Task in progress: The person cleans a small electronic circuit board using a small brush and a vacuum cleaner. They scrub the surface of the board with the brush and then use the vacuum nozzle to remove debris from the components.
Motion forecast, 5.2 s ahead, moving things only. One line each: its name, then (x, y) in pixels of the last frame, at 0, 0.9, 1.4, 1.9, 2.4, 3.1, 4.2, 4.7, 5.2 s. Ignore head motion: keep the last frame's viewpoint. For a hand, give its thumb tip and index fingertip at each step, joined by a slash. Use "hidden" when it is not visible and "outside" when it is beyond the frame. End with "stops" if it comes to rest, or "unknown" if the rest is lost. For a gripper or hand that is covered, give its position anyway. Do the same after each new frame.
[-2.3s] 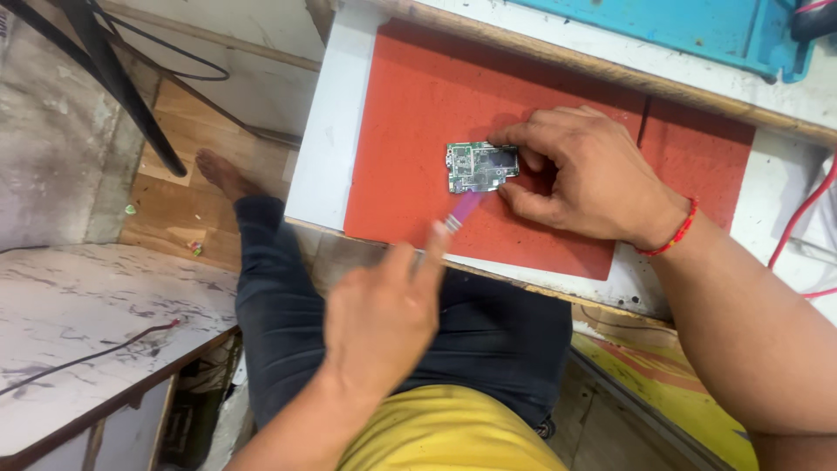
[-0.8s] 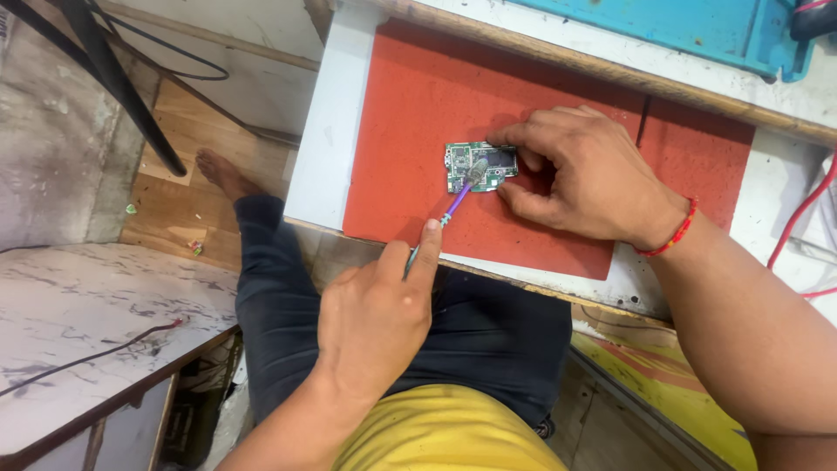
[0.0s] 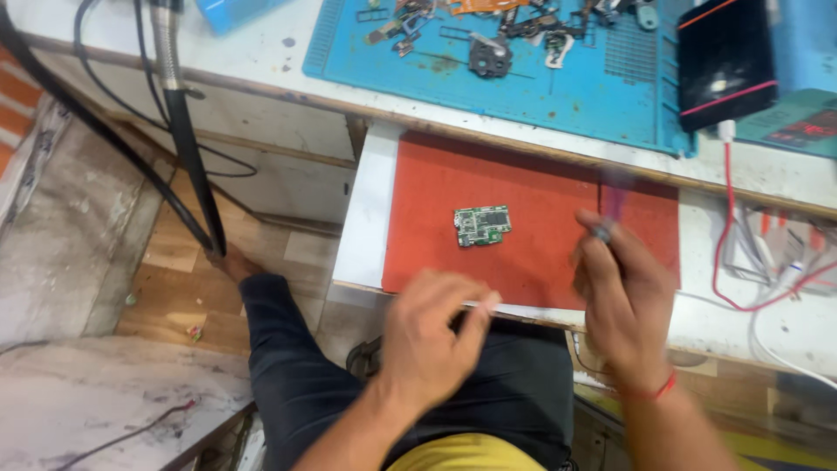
small green circuit board: (481, 225) (482, 242) (487, 244) (504, 233) (502, 233) (519, 235) (479, 244) stops
purple-handled toothbrush: (604, 228) (518, 225) (510, 234) (530, 245) (511, 251) (525, 262) (503, 246) (483, 264) (482, 266)
left hand: (492, 303)/(484, 295) (473, 271)/(448, 242) (476, 281)/(450, 253) (492, 272)/(468, 226) (494, 263)/(469, 232) (504, 266)/(483, 234) (478, 273)/(447, 242) (471, 273)/(439, 238) (471, 270)/(440, 246)
right hand: (585, 254)/(571, 239) (554, 275)/(512, 236) (549, 284)/(509, 243) (570, 277)/(529, 229) (562, 276)/(516, 233) (581, 276)/(531, 236) (533, 292)/(505, 242) (535, 292)/(496, 247) (526, 305)/(490, 253)

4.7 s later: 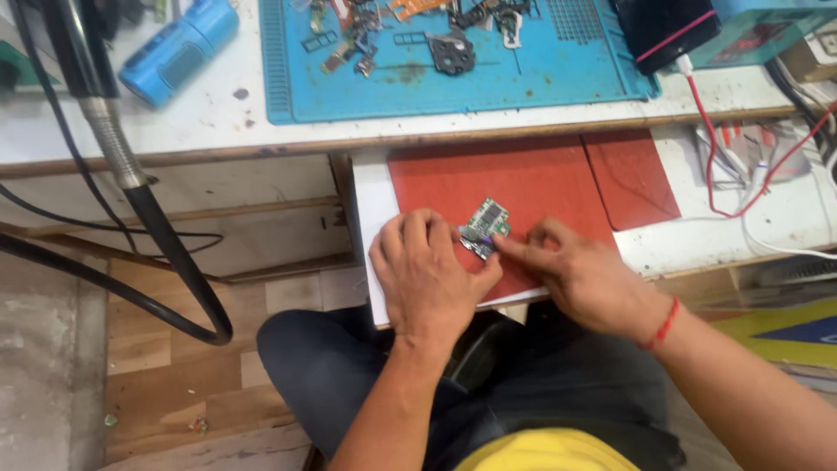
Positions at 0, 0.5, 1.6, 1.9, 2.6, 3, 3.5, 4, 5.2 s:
small green circuit board: (484, 228) (486, 224) (461, 229) (453, 225) (507, 196) (527, 222) (515, 228) (490, 234) (489, 229)
purple-handled toothbrush: (494, 241) (495, 243) (529, 190) (493, 228) (527, 219) (544, 240) (541, 213) (501, 258) (499, 248)
left hand: (490, 254)/(448, 230) (490, 252)/(453, 238) (471, 255)/(432, 203) (463, 251)/(422, 206) (509, 234)/(477, 203) (525, 255)/(499, 230) (517, 263)/(486, 235) (495, 270)/(458, 237) (490, 268)/(451, 242)
right hand: (553, 251)/(503, 220) (549, 267)/(501, 228) (553, 239)/(528, 206) (529, 258)/(496, 228) (587, 234)/(534, 202) (604, 250)/(544, 227) (599, 253)/(544, 221) (566, 282)/(509, 235) (560, 277)/(502, 235)

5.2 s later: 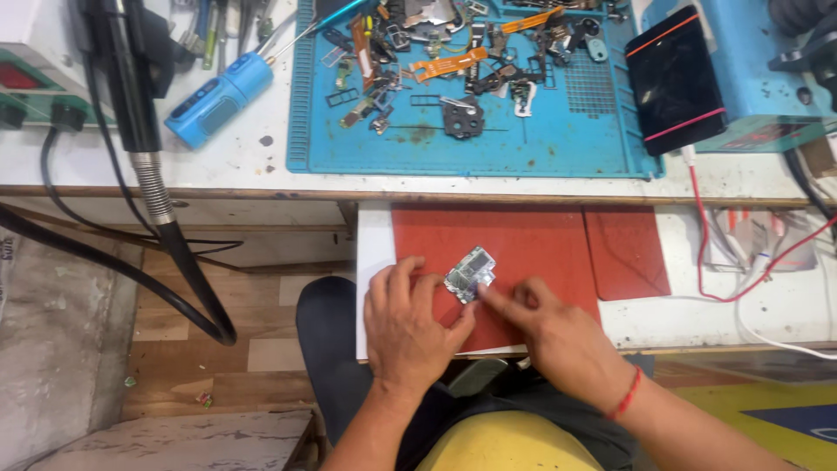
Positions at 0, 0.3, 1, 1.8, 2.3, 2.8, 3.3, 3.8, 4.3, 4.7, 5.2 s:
purple-handled toothbrush: (480, 289) (500, 266) (484, 284) (486, 289) (494, 281) (496, 280) (479, 293) (492, 299) (477, 301) (471, 291) (480, 291)
right hand: (531, 323)/(484, 278) (544, 314)/(498, 270) (540, 333)/(494, 290) (534, 326)/(489, 279) (534, 324)/(485, 278) (542, 311)/(499, 269) (531, 315)/(486, 278) (543, 327)/(484, 280) (532, 327)/(485, 284) (528, 314)/(477, 271) (529, 325)/(477, 279)

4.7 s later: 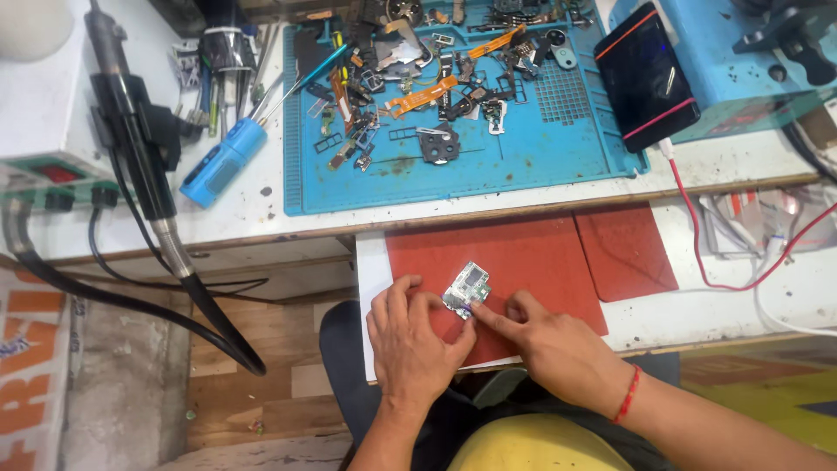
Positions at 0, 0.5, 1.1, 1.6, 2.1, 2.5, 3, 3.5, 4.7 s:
small green circuit board: (467, 288) (469, 288) (469, 292) (468, 289) (466, 292) (460, 293) (463, 292) (466, 286) (463, 307)
purple-handled toothbrush: (473, 309) (482, 308) (482, 314) (484, 303) (489, 273) (480, 278) (477, 302) (467, 304) (497, 289)
left hand: (470, 321)/(437, 306) (471, 323)/(438, 301) (474, 324)/(442, 303) (472, 324)/(433, 295) (471, 325)/(436, 296) (458, 322)/(440, 289) (450, 318)/(439, 288) (448, 316)/(430, 278) (469, 330)/(446, 306)
right hand: (532, 327)/(477, 289) (534, 338)/(478, 296) (538, 329)/(484, 291) (530, 330)/(483, 292) (537, 320)/(491, 281) (539, 317)/(488, 280) (533, 291)/(478, 281) (523, 311)/(467, 289) (547, 327)/(496, 290)

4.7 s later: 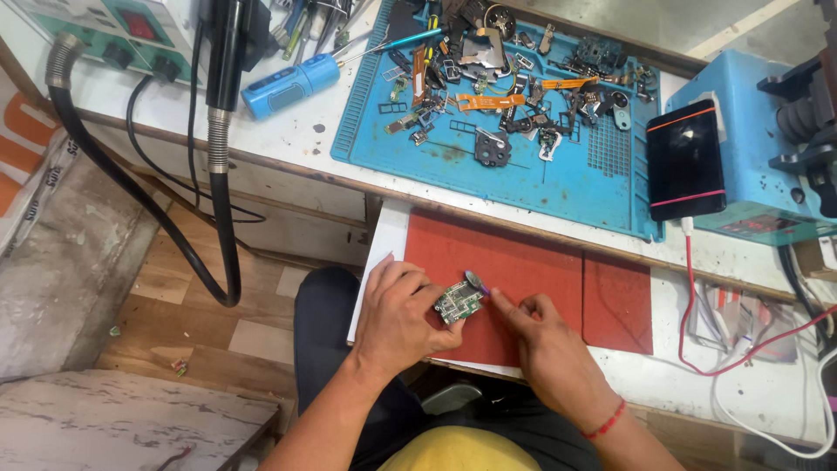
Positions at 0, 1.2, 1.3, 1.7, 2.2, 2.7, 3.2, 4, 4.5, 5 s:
purple-handled toothbrush: (492, 296) (478, 307) (482, 297) (494, 297) (482, 316) (472, 313) (473, 308) (469, 293) (480, 301) (470, 313)
right hand: (526, 344)/(490, 296) (514, 351)/(479, 299) (514, 342)/(485, 294) (523, 345)/(493, 297) (521, 353)/(489, 300) (508, 353)/(479, 303) (508, 351)/(478, 299) (502, 339)/(472, 289) (520, 334)/(488, 289) (518, 342)/(477, 301)

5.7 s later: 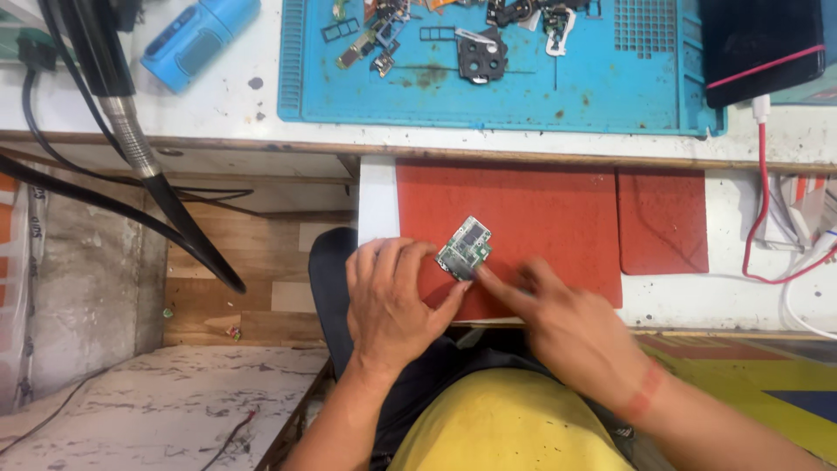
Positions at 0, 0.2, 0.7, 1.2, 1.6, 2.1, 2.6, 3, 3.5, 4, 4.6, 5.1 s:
small green circuit board: (463, 249) (460, 244) (462, 251) (457, 246) (462, 245) (475, 259) (481, 245) (479, 246) (472, 238) (470, 233) (470, 244) (471, 243)
purple-handled toothbrush: (480, 272) (462, 251) (500, 245) (482, 226) (486, 268) (510, 277) (498, 243) (518, 243) (516, 237) (503, 235) (502, 228) (505, 226)
left hand: (463, 286)/(433, 250) (459, 289)/(434, 249) (462, 283)/(430, 259) (455, 281)/(427, 253) (450, 273)/(426, 244) (449, 282)/(436, 237) (453, 284)/(437, 243) (474, 281)/(451, 219) (480, 271)/(440, 235) (476, 269)/(442, 231) (480, 280)/(438, 239) (480, 278)/(440, 235)
right hand: (535, 306)/(479, 259) (526, 297)/(473, 252) (542, 282)/(493, 231) (529, 283)/(486, 239) (539, 305)/(484, 266) (553, 311)/(502, 269) (543, 279)/(488, 252) (566, 273)/(519, 238) (550, 281)/(513, 240) (544, 266)/(502, 219) (542, 279)/(497, 236) (551, 272)/(502, 224)

